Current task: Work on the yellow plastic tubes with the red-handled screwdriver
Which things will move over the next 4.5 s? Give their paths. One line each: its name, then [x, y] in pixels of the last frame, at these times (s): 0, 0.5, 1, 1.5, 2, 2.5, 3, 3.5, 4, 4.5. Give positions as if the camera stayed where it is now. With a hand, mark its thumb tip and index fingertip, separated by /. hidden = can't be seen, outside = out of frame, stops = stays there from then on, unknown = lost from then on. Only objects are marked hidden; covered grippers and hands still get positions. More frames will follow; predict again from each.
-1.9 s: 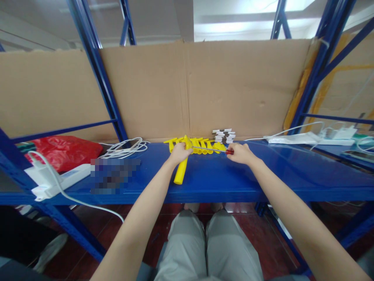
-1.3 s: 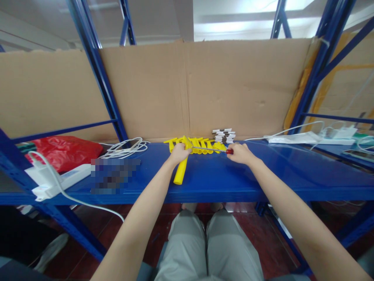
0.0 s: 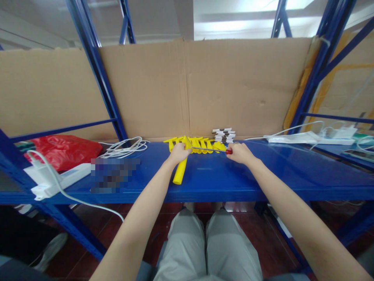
red-handled screwdriver: [221, 151] [221, 150] [221, 150] [220, 150] [221, 151] [217, 158] stops
right hand: [229, 153]/[229, 153] [227, 152]/[228, 150] [228, 152]/[228, 151] [227, 154]/[228, 154] [229, 153]/[229, 154] [226, 160]/[222, 161] [218, 159]/[218, 157] [196, 148]/[195, 148] [195, 145]/[193, 148] [208, 142]/[204, 143]

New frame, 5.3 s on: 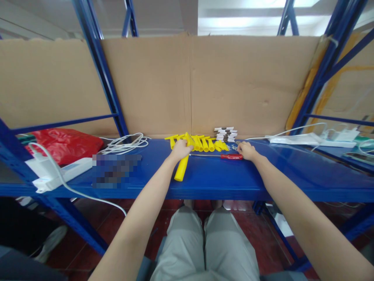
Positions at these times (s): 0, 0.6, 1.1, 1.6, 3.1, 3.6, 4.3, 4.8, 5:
yellow plastic T-shaped tube handle: [183, 160] [184, 160] [183, 161] [197, 157] hidden [191, 151] [192, 136] [181, 144] [184, 147]
left hand: [190, 147]/[189, 150] [190, 147]/[190, 149] [191, 147]/[190, 149] [206, 144]/[205, 147] unknown
right hand: [239, 149]/[236, 151] [239, 149]/[236, 151] [240, 149]/[237, 149] [240, 150]/[235, 149] [230, 146]/[226, 151] [232, 145]/[228, 149] [224, 150]/[230, 155] [223, 154]/[230, 158] [223, 160]/[226, 159]

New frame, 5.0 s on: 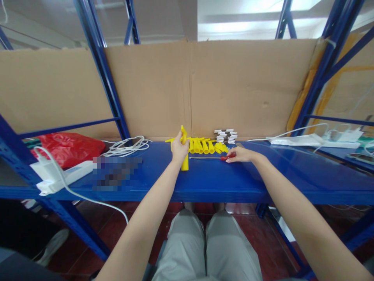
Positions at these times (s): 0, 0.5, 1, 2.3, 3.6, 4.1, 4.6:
yellow plastic T-shaped tube handle: [185, 149] [186, 154] stops
red-handled screwdriver: [217, 158] [220, 154] [224, 145] stops
left hand: [188, 140]/[184, 128] [192, 144]/[189, 135] [192, 144]/[188, 135] [193, 147]/[192, 138] stops
right hand: [223, 162]/[227, 161] [226, 157]/[228, 156] [229, 150]/[233, 149] [229, 149]/[229, 147] stops

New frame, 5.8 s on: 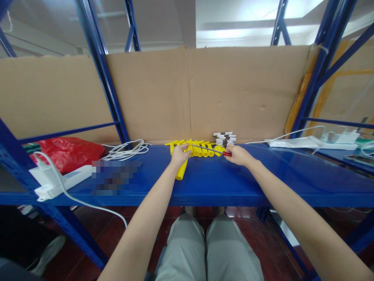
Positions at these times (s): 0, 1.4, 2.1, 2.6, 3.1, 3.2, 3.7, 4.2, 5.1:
right hand: [225, 155]/[226, 156] [225, 153]/[227, 153] [228, 151]/[227, 150] [224, 150]/[222, 151] [223, 150]/[223, 149] [223, 150]/[222, 150] [225, 152]/[224, 151] [225, 155]/[224, 154] [224, 158]/[224, 157]

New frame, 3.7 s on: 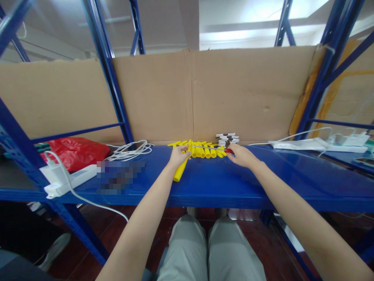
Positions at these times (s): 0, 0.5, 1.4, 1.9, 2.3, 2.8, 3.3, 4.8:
right hand: [228, 153]/[227, 152] [228, 156]/[227, 155] [227, 159]/[227, 159] [228, 159]/[227, 158] [228, 159]/[228, 160] [227, 159]/[226, 158] [227, 159]/[228, 160] [226, 159]/[228, 161]

